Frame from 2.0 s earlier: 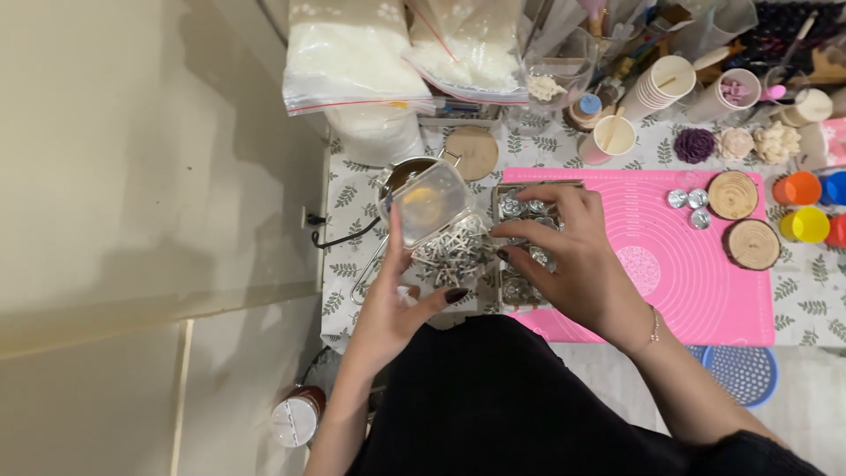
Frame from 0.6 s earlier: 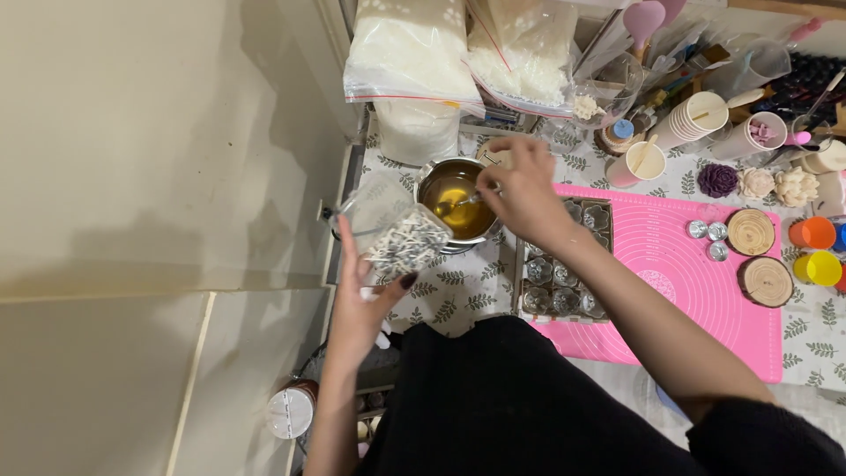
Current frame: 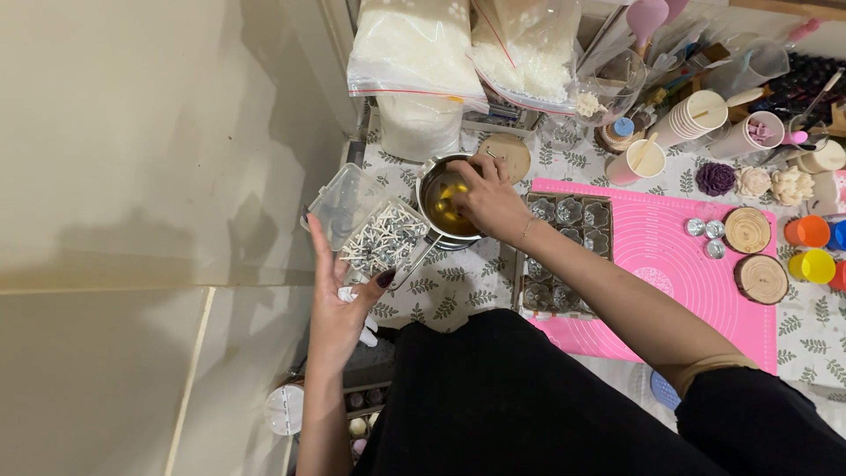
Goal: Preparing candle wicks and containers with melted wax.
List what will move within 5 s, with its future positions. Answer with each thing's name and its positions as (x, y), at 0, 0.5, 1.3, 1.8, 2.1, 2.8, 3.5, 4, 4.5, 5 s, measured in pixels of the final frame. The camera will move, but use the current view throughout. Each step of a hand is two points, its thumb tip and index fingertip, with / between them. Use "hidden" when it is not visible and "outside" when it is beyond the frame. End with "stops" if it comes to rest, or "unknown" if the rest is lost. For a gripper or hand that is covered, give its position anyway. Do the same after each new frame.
clear plastic hinged box of wicks: (369, 227) (377, 226) (444, 214) (476, 212) (478, 219) (488, 223) (522, 251) (525, 263) (510, 248) (393, 242)
short candle wick with metal tab: (451, 202) (462, 203) (615, 236) (593, 252) (590, 252) (607, 253) stops
short candle wick with metal tab: hidden hidden hidden hidden hidden hidden hidden hidden (536, 240) (490, 200)
crumpled white tissue: (360, 317) (365, 317) (419, 296) (445, 293) (446, 300) (456, 305) hidden hidden hidden (367, 329)
left hand: (385, 278)/(306, 213) (390, 277)/(314, 211) (450, 266)/(384, 187) (483, 268)/(422, 180) (486, 274)/(423, 187) (493, 279)/(432, 191) (526, 315)/(469, 208) (528, 323)/(485, 215) (510, 314)/(455, 209) (403, 300)/(339, 219)
right hand: (462, 213)/(455, 204) (479, 221)/(477, 212) (624, 239)/(630, 234) (596, 254)/(599, 251) (594, 252)/(597, 249) (648, 241)/(652, 231) (580, 273)/(566, 252) (542, 279)/(523, 262) (559, 246)/(549, 235) (511, 204)/(511, 197)

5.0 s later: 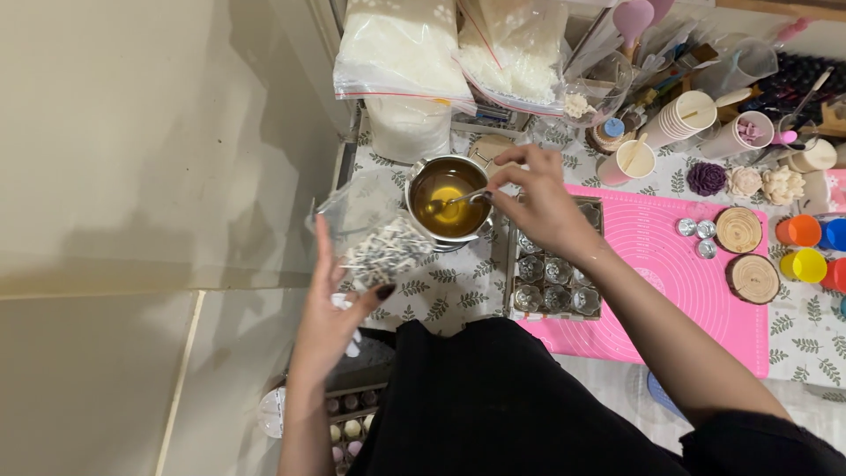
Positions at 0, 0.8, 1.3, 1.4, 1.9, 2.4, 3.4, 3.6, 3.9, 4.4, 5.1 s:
clear plastic hinged box of wicks: (374, 238) (356, 240) (385, 236) (393, 234) (433, 227) (458, 227) (489, 236) (503, 243) (500, 248) (484, 249) (468, 240)
short candle wick with metal tab: (472, 197) (448, 207) (477, 220) (485, 216) (594, 258) (583, 281) (604, 276) hidden hidden hidden hidden
crumpled white tissue: (348, 325) (335, 328) (357, 322) (364, 320) (397, 307) (422, 304) (439, 294) (449, 295) (451, 303) hidden hidden
left hand: (384, 296)/(320, 216) (371, 291)/(297, 220) (391, 291)/(331, 212) (400, 288)/(339, 208) (431, 282)/(383, 196) (462, 283)/(409, 193) (477, 297)/(431, 200) (488, 307)/(451, 202) (498, 315)/(452, 207) (493, 314)/(444, 210) (474, 303)/(423, 204)
right hand: (493, 201)/(493, 193) (454, 208)/(454, 204) (488, 217)/(489, 211) (498, 214)/(500, 207) (609, 266)/(611, 259) (592, 284)/(593, 279) (629, 252)/(636, 231) (579, 268)/(571, 243) (542, 266)/(537, 247) (507, 259)/(506, 245) (495, 249)/(500, 237)

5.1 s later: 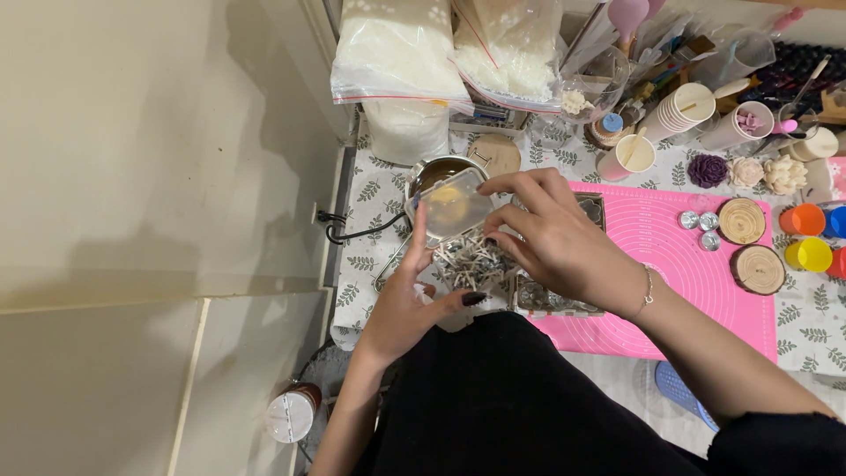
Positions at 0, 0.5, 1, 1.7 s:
clear plastic hinged box of wicks: (463, 235) (352, 236) (356, 239) (393, 230)
short candle wick with metal tab: (482, 243) (455, 199) (443, 207) (496, 217)
crumpled white tissue: hidden (337, 327) (340, 330) (371, 320)
left hand: (472, 298)/(417, 203) (362, 293)/(293, 220) (361, 297)/(289, 222) (400, 284)/(332, 208)
right hand: (490, 242)/(494, 230) (467, 193)/(468, 190) (449, 204)/(453, 201) (506, 219)/(508, 216)

